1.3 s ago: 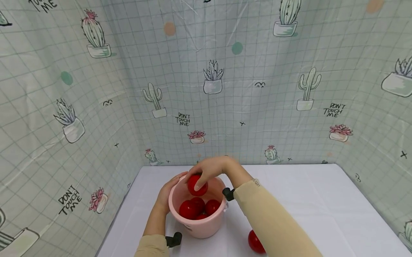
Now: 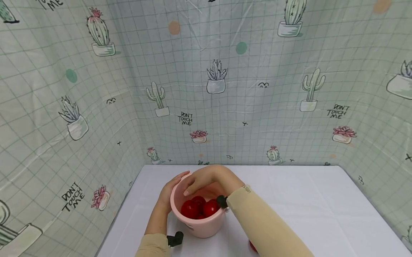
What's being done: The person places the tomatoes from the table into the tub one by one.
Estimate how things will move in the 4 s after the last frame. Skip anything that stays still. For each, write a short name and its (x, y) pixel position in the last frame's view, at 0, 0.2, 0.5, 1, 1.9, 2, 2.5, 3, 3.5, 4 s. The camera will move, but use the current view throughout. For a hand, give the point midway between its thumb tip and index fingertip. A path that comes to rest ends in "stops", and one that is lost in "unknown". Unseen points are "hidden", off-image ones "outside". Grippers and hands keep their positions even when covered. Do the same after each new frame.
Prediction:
red tomato: (255, 246) (255, 246) (255, 246) (255, 246) (255, 246) (255, 246) (263, 242) (262, 238) (257, 209) (241, 185)
right hand: (186, 193) (189, 190) (200, 184) (233, 184) (255, 231) (255, 232) (258, 236) (258, 232) (253, 205) (238, 183)

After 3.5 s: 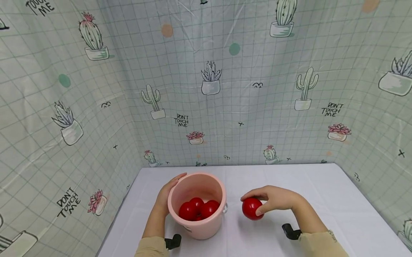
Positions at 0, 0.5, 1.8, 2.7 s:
red tomato: (253, 208) (237, 186) (194, 193) (190, 211)
right hand: (250, 205) (234, 183) (190, 192) (189, 195)

